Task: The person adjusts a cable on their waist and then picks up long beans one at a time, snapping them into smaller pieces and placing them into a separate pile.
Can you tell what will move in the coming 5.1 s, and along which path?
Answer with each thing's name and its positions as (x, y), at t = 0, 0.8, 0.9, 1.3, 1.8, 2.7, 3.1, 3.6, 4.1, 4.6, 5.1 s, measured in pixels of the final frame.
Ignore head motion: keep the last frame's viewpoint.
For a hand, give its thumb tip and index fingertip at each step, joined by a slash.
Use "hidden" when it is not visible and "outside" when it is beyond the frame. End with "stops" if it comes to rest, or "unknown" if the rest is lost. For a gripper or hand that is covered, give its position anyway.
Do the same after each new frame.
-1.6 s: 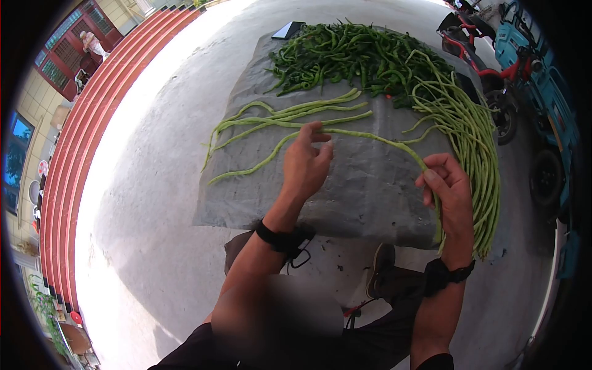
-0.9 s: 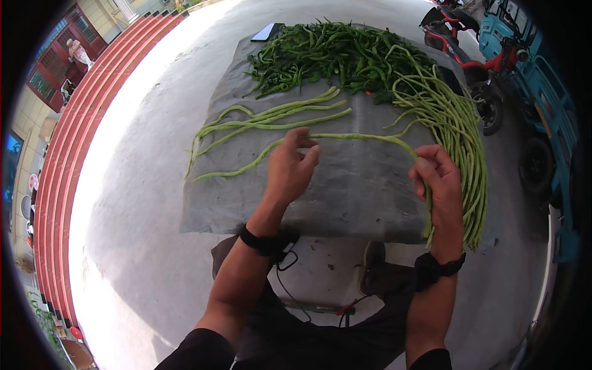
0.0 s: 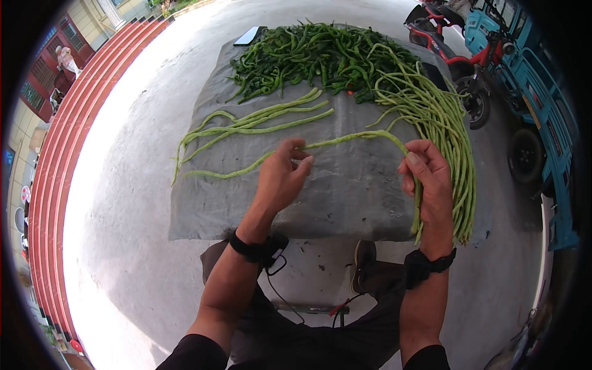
long green bean: (326, 142) (329, 147) (331, 147) (334, 149) (338, 145) (486, 81) (477, 115) (476, 125) (473, 124) (468, 119) (457, 113)
left hand: (310, 159)/(300, 144) (315, 164)/(307, 148) (316, 165)/(308, 148) (319, 167)/(312, 150) (321, 162)/(314, 145) (459, 58)/(471, 32) (462, 117)/(475, 98) (455, 114)/(464, 103) (455, 88)/(454, 88) (457, 96)/(458, 77) (433, 99)/(438, 94)
right hand: (411, 153)/(408, 149) (411, 153)/(408, 148) (411, 154)/(407, 148) (412, 153)/(408, 147) (422, 153)/(419, 147) (493, 165)/(492, 163) (489, 184)/(492, 187) (484, 195)/(488, 200) (488, 196)/(491, 201) (483, 190)/(486, 194) (478, 192)/(481, 194)

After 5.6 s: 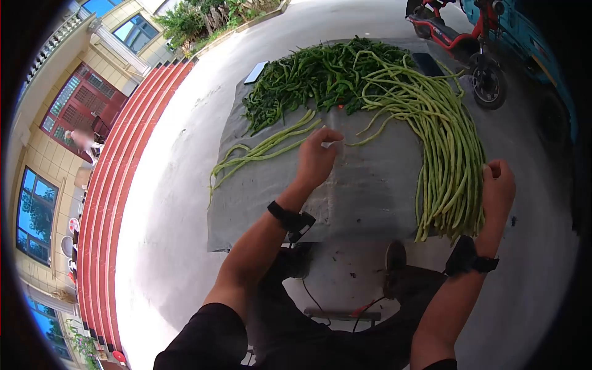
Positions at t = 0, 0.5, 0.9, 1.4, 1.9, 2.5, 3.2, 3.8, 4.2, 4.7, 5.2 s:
long green bean: (259, 158) (256, 159) (254, 169) (267, 172) (270, 178) (268, 182) (268, 182) (269, 181) (268, 181) (268, 189) (269, 189)
left hand: (336, 147)/(339, 138) (288, 163)/(285, 148) (288, 164)/(286, 161) (304, 168)/(300, 164) (318, 178)/(313, 172) (324, 176)/(325, 170) (325, 178)/(327, 172) (329, 180)/(329, 174) (330, 182)/(328, 175) (329, 181)/(331, 180) (329, 182)/(330, 180)
right hand: (488, 166)/(491, 168) (438, 136)/(441, 137) (378, 148)/(381, 147) (337, 166)/(343, 159) (337, 159)/(338, 153) (330, 167)/(331, 156) (328, 168)/(331, 161) (326, 168)/(332, 161) (326, 169)/(332, 163) (331, 163)/(335, 153) (333, 162)/(336, 154)

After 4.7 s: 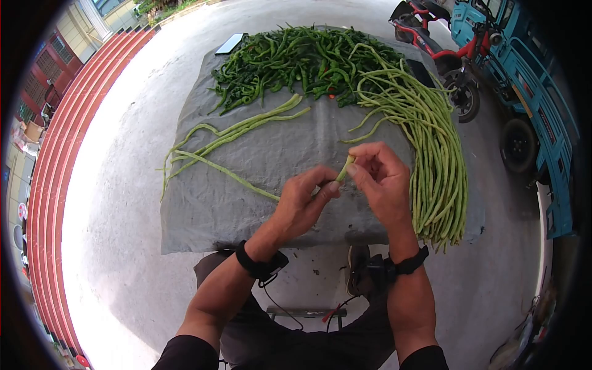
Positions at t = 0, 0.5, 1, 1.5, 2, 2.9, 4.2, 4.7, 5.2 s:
long green bean: (250, 186) (251, 186) (250, 187) (252, 188) (271, 185) (265, 180) (286, 153) (304, 161) (318, 161)
left hand: (335, 186)/(336, 184) (336, 187)/(336, 184) (335, 189)/(333, 184) (338, 189)/(335, 182) (330, 181)/(331, 173) (326, 187)/(331, 176) (313, 165)/(325, 161) (279, 140)/(298, 144) (265, 133)/(279, 133)
right hand: (349, 166)/(353, 156) (349, 166)/(354, 157) (351, 163)/(356, 157) (352, 162)/(355, 161) (386, 146)/(386, 146) (342, 182)/(344, 181) (339, 191)/(341, 183) (346, 194)/(352, 190) (371, 199)/(376, 191)

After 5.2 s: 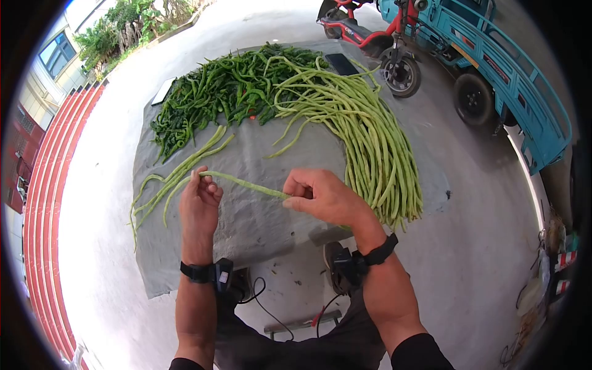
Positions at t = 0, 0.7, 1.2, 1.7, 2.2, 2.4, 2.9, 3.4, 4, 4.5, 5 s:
long green bean: (242, 183) (370, 59) (372, 91) hidden hidden hidden hidden hidden hidden hidden hidden
long green bean: (180, 174) (180, 174) (180, 174) (180, 174) (178, 178) (178, 178) (184, 186) (181, 193) (184, 185) (205, 189) (210, 196)
left hand: (192, 172)/(204, 168) (355, 41)/(359, 46) (351, 115)/(350, 112) (243, 165)/(242, 158) (192, 187)/(180, 173) (188, 185)/(178, 172) (188, 182)/(185, 178) (185, 182)/(185, 177) (178, 184)/(177, 179) (200, 189)/(203, 182) (205, 187)/(202, 179)
right hand: (289, 205)/(294, 196) (401, 149)/(404, 147) (405, 156)/(412, 156) (394, 144)/(399, 146) (353, 142)/(357, 145) (345, 144)/(350, 146) (341, 145)/(347, 147) (322, 149)/(327, 149) (267, 177)/(266, 154) (255, 199)/(252, 174) (262, 190)/(264, 186)

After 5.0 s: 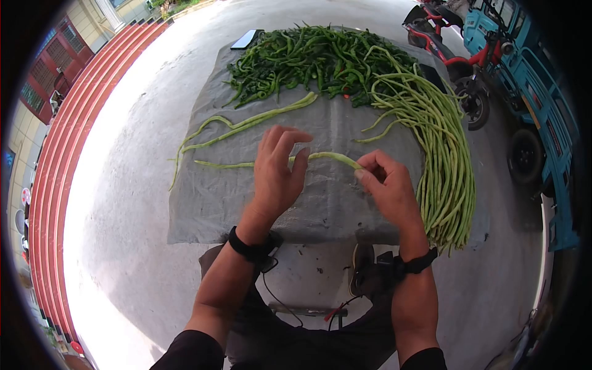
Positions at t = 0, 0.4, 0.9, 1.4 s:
long green bean: (289, 159) (289, 159) (292, 147) (298, 143)
left hand: (303, 149)/(305, 139) (350, 181)/(350, 176) (329, 159)/(341, 164) (336, 166)/(349, 168)
right hand: (359, 173)/(360, 169) (362, 170)/(359, 165) (354, 176)/(348, 179) (351, 178)/(349, 183)

